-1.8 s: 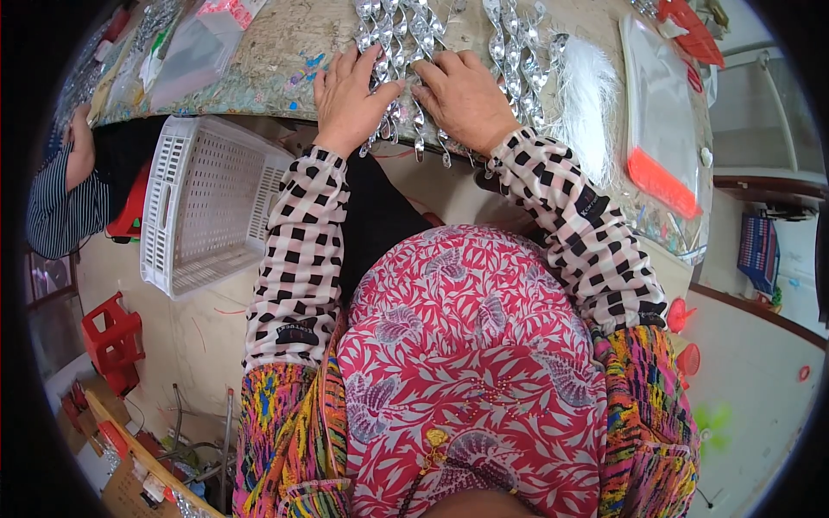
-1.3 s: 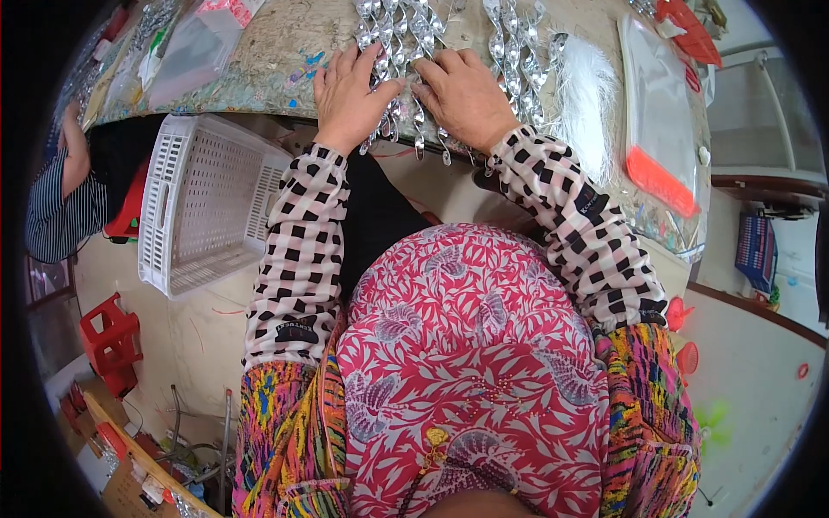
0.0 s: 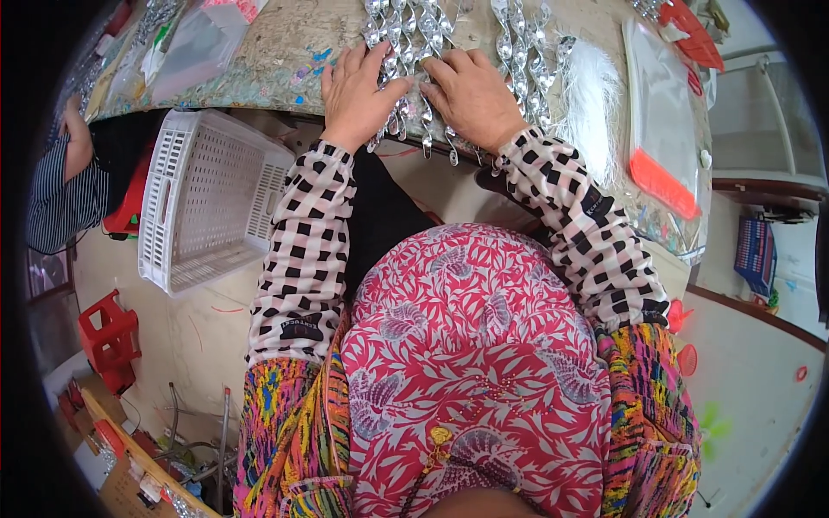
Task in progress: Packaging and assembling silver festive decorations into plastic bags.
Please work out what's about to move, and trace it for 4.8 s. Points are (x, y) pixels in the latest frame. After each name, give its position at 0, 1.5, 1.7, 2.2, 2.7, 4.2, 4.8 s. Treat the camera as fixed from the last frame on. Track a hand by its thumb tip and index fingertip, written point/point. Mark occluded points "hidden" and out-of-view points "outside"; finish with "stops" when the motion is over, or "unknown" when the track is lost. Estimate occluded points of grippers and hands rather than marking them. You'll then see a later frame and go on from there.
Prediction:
bunch of silver twisted strips: (407, 57) (407, 57) (407, 57) (407, 57) (407, 57) (407, 57) (411, 75)
left hand: (407, 82)/(383, 45) (364, 54)/(347, 40) (360, 64)/(342, 41) (375, 146)/(371, 115) (496, 173)/(500, 156) (456, 131)/(444, 117) (384, 132)/(364, 122)
right hand: (428, 87)/(432, 64) (666, 216)/(651, 191) (632, 206)/(616, 188) (612, 189)/(595, 175) (593, 200)/(596, 204) (519, 230)/(510, 219) (482, 132)/(474, 119)

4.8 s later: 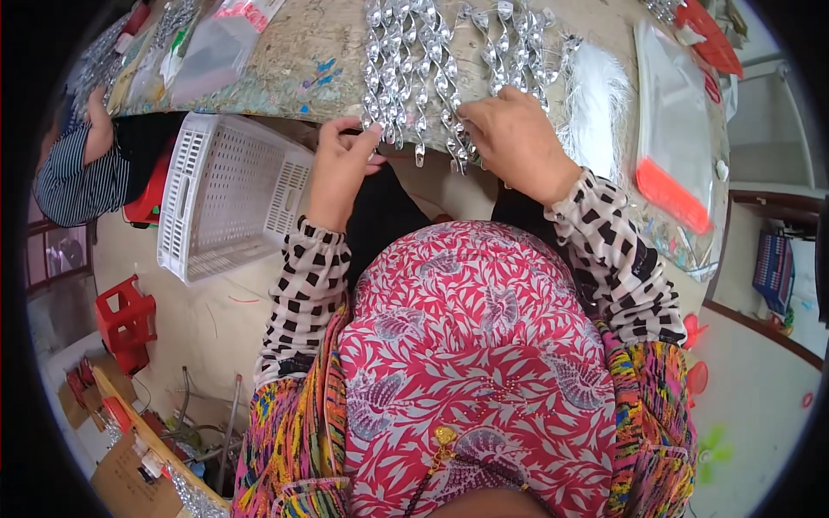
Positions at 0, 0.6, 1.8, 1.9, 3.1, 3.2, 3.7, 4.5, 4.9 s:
bunch of silver twisted strips: (407, 75) (399, 75) (395, 79) (393, 81) (371, 67) (370, 67) (368, 72) (371, 71) (379, 66)
left hand: (380, 128)/(360, 120) (352, 112)/(342, 107) (370, 137)/(380, 132) (370, 138)/(380, 133) (351, 130)/(358, 129) (351, 129)/(359, 128) (357, 135)/(362, 133) (334, 126)/(338, 128) (315, 133)/(299, 135)
right hand: (477, 129)/(470, 115) (445, 118)/(430, 95) (439, 144)/(418, 126) (436, 144)/(412, 124) (410, 146)/(378, 117) (409, 145)/(374, 114) (411, 145)/(368, 118) (409, 147)/(367, 119) (417, 145)/(374, 116)

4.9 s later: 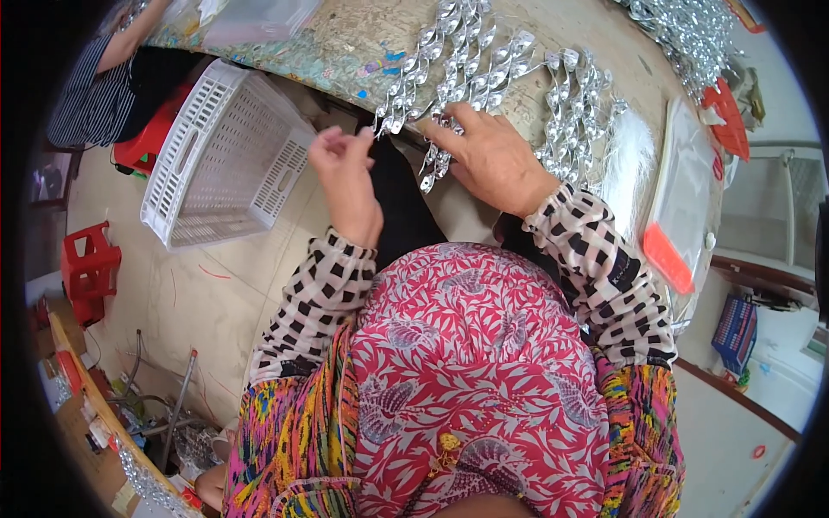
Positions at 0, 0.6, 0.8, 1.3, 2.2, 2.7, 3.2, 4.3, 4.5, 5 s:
bunch of silver twisted strips: (453, 80) (475, 60) (490, 49) outside (558, 81) (551, 96) (541, 94) (555, 96) stops
left hand: (366, 129)/(345, 129) (485, 16)/(445, 24) (523, 20)/(492, 36) outside (587, 69)/(575, 80) (576, 86)/(577, 97) (566, 96)/(563, 96) (579, 92)/(577, 99) (576, 91)/(574, 96) (575, 92)/(571, 96)
right hand: (463, 159)/(430, 124) (499, 61)/(509, 64) (475, 37)/(483, 39) outside (547, 82)/(544, 70) (594, 112)/(591, 101) (607, 130)/(605, 136) (571, 107)/(570, 124) (577, 112)/(577, 132) (607, 115)/(601, 124)

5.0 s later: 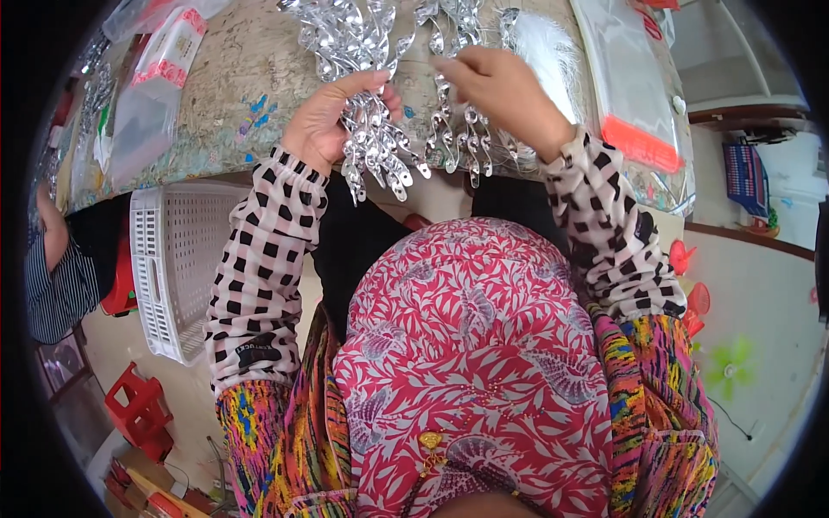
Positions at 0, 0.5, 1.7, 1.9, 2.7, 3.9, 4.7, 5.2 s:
bunch of silver twisted strips: (364, 95) (367, 96) (377, 94) (376, 93) (384, 98) (385, 90) (405, 83) (391, 27)
smaller bunch of silver twisted strips: (462, 82) (462, 82) (462, 82) (462, 82) (477, 87) (481, 71) (450, 76) hidden
left hand: (382, 79)/(388, 82) (390, 78)/(391, 82) (391, 76)/(397, 78) (393, 75)/(399, 76) (401, 79)/(410, 82) (394, 76)/(399, 74) (412, 72)/(417, 71) (400, 36)/(407, 18)
right hand: (428, 79)/(442, 86) (438, 97)/(456, 103) (498, 75)/(510, 72) (494, 83)/(503, 82) (465, 76)/(484, 64) (421, 76)/(435, 51) (441, 46)/(445, 54) (387, 11)/outside

